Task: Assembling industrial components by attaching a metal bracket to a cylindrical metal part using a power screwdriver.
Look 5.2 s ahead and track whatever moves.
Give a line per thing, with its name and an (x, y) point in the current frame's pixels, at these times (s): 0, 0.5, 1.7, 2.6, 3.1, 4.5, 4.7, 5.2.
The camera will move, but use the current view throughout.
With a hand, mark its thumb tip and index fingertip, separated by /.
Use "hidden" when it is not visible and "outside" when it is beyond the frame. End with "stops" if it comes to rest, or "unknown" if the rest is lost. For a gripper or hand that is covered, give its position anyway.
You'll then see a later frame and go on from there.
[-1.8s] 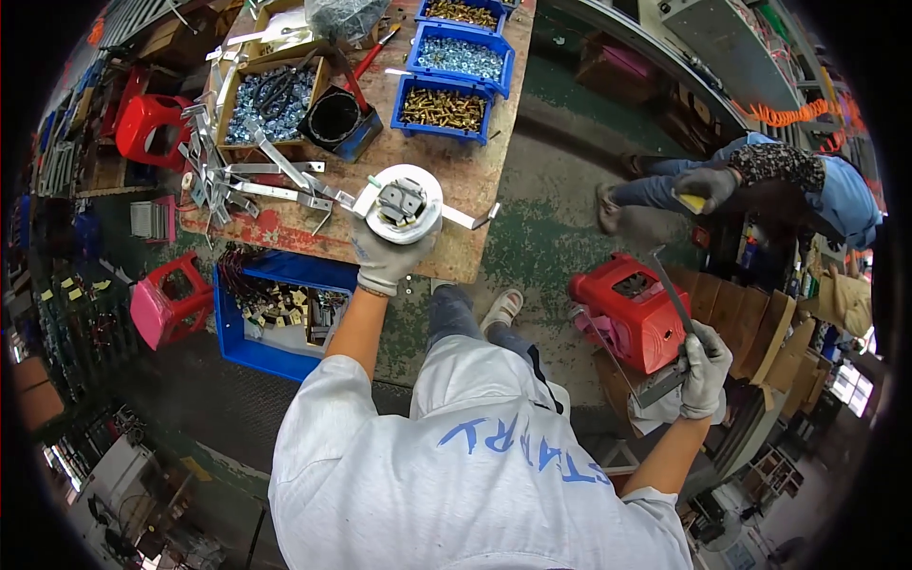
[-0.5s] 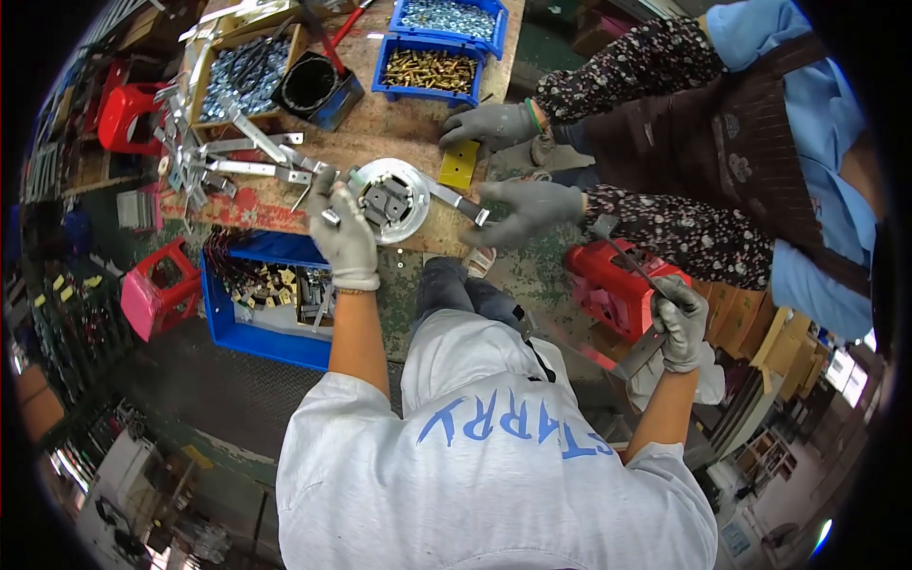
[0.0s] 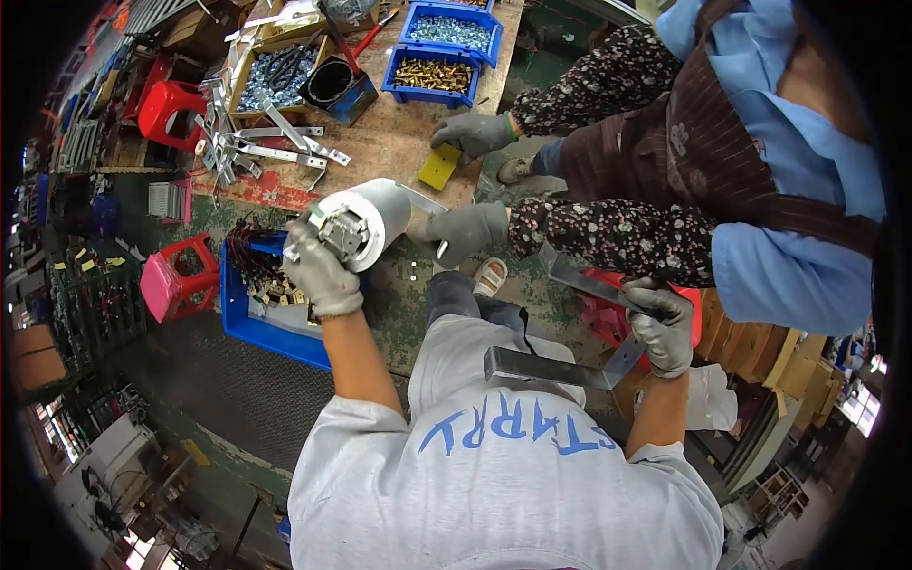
cylindrical metal part with arms: (361, 224) (359, 224) (404, 193) stops
U-shaped metal bracket: (627, 356) (582, 365) (391, 176) (387, 188) stops
left hand: (291, 221)/(313, 210) (293, 205)/(318, 199) (363, 186)/(376, 118) (366, 159)/(398, 154) (382, 168)/(406, 152) (353, 144)/(359, 126) (348, 147)/(351, 121) (445, 87)/(464, 66)
right hand: (634, 320)/(630, 293) (606, 345)/(616, 310) (437, 196)/(434, 159) (398, 229)/(422, 182) (400, 228)/(425, 189) (508, 268)/(537, 243) (549, 313)/(567, 305) (525, 384)/(525, 392)

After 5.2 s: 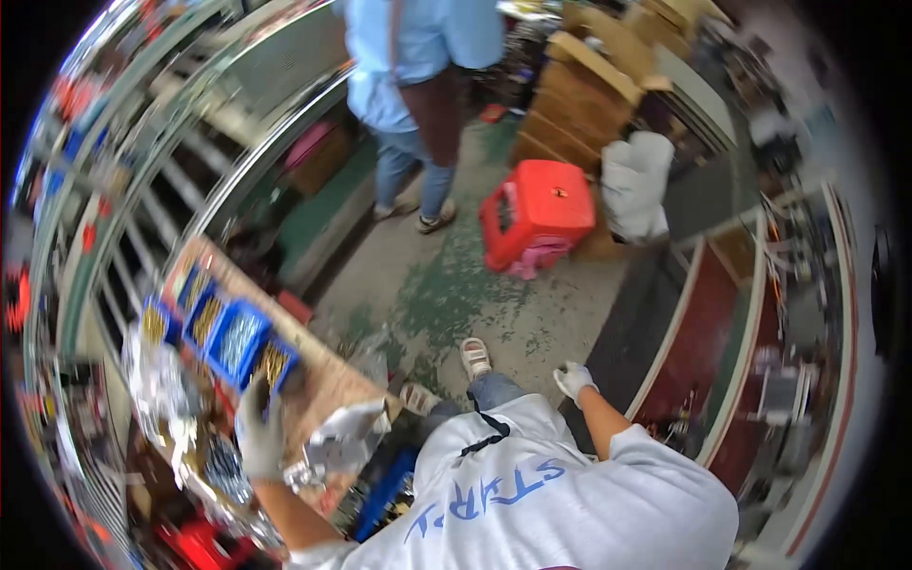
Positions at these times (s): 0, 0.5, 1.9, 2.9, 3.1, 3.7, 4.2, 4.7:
left hand: (273, 399)/(260, 377) (518, 292)/(502, 265) (473, 218)/(467, 217) (495, 218)/(492, 221) (490, 241)/(488, 247) (490, 242)/(487, 247) (495, 263)/(490, 271) (510, 310)/(505, 319)
right hand: (557, 371)/(565, 371) (594, 331)/(597, 332) (625, 234)/(628, 239) (643, 160)/(635, 159) (634, 162)/(627, 162) (625, 143)/(614, 145) (573, 64)/(551, 65) (543, 166)/(533, 183)

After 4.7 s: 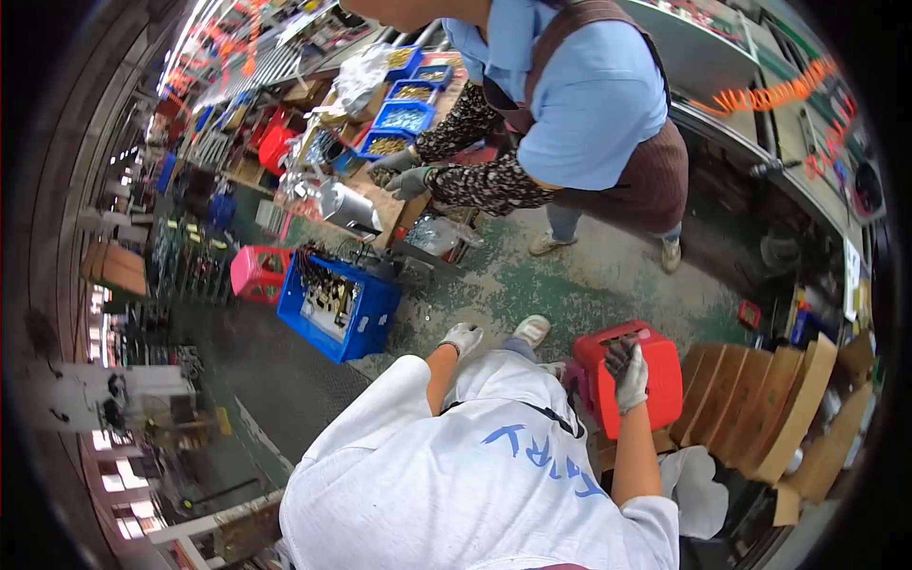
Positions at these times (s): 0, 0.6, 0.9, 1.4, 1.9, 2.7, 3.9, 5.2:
left hand: (481, 330)/(478, 330) (402, 322)/(405, 324) (370, 336)/(373, 339) (360, 350)/(362, 352) (292, 240)/(293, 235) (347, 193)/(362, 193) (379, 97)/(381, 98) (393, 44)/(396, 50)
right hand: (639, 342)/(622, 337) (495, 312)/(494, 312) (435, 281)/(439, 273) (401, 193)/(403, 183) (348, 191)/(353, 191) (409, 170)/(409, 169) outside outside

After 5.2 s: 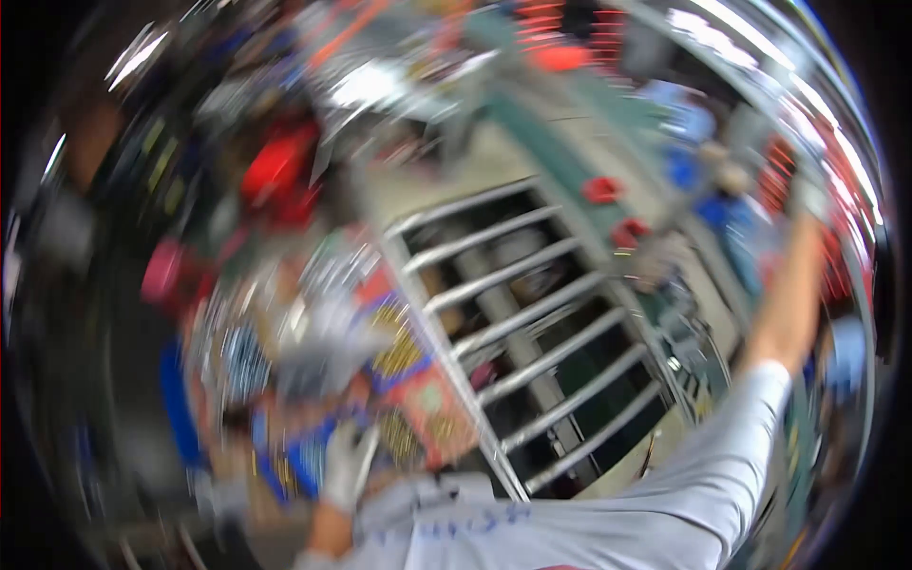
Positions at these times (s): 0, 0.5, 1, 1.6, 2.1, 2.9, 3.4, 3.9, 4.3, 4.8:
pneumatic screwdriver: hidden (680, 254) (266, 446) (199, 504) (208, 538) (170, 526) (162, 503) stops
brass screw: hidden hidden hidden hidden (268, 557) (270, 558) (241, 496) (243, 495) (210, 500) (208, 501)
left hand: (374, 431)/(374, 435) (373, 455)/(379, 449) (269, 490)/(271, 485) (213, 518)/(204, 505) (203, 539)/(201, 530) (204, 543)/(201, 532) (213, 511)/(207, 500) (216, 511)/(212, 499) (219, 519)/(199, 496) (225, 519)/(210, 498)
right hand: (795, 158)/(800, 159) (649, 266)/(643, 247) (272, 513)/(266, 461) (195, 498)/(206, 471) (187, 522)/(207, 518) (154, 533)/(152, 505) (157, 511)/(155, 497) (156, 513)/(153, 493) (151, 513)/(146, 488) (146, 511)/(144, 486)

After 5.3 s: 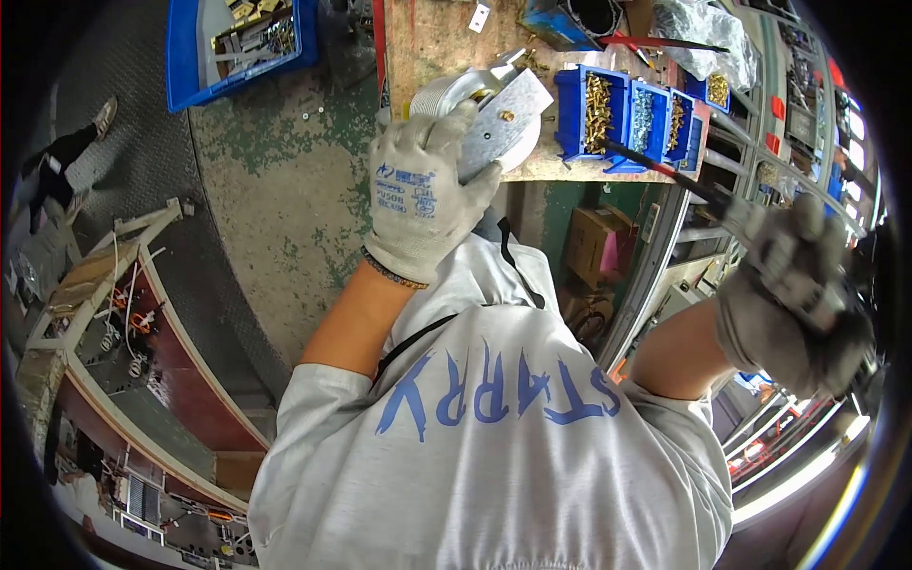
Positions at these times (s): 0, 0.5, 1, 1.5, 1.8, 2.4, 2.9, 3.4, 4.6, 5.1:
cylindrical metal part with arms: (476, 121) (510, 120) (510, 120) (510, 120) (490, 121) (484, 119) (482, 121) (493, 116) stops
U-shaped metal bracket: (499, 125) (547, 112) (547, 112) (547, 112) (513, 112) (505, 114) (502, 115) (518, 110) (526, 107) (514, 112)
pneumatic screwdriver: (792, 268) (695, 191) (650, 189) (751, 242) (736, 184) (700, 184) (728, 179) (756, 202) (791, 217) (766, 190)
left hand: (496, 170)/(467, 110) (585, 250)/(589, 195) (563, 230)/(568, 182) (536, 185)/(543, 124) (503, 153)/(506, 110) (503, 143)/(509, 105) (502, 144)/(509, 106) (511, 131)/(514, 102) (510, 139)/(503, 96) (513, 140)/(507, 101)

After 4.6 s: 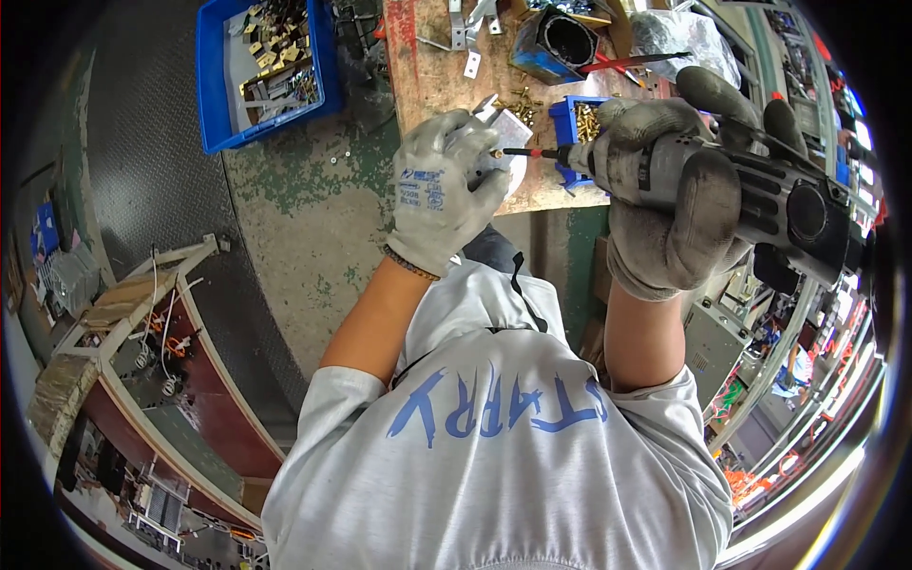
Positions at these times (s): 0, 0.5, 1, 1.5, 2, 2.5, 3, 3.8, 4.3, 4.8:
cylindrical metal part with arms: (484, 154) (481, 156) (481, 153) (485, 160) (477, 155) (471, 151) (467, 148) (476, 118) stops
U-shaped metal bracket: (500, 145) (494, 150) (495, 149) (489, 154) (491, 151) (493, 148) (494, 146) (502, 114) (492, 124) (476, 131)
pneumatic screwdriver: (724, 188) (695, 171) (692, 172) (702, 148) (695, 142) (721, 166) (697, 150) (722, 102) (807, 208) (723, 154)
brass screw: (496, 152) (487, 155) (483, 155) hidden hidden hidden (487, 142) (498, 109) stops
left hand: (500, 173)/(489, 137) (502, 174)/(492, 141) (505, 174)/(492, 139) (499, 188)/(477, 129) (736, 283)/(770, 57) (703, 264)/(746, 95) (499, 188)/(465, 136) (506, 148)/(484, 108) (482, 169)/(461, 109) (468, 181)/(450, 115)
right hand: (739, 188)/(766, 94) (713, 159)/(683, 58) (699, 193)/(728, 76) (605, 142)/(644, 31) (569, 173)/(592, 62) (564, 154)/(613, 39) (658, 130)/(721, 35) (823, 186)/(748, 76) (832, 225)/(819, 130) (740, 175)/(761, 122)

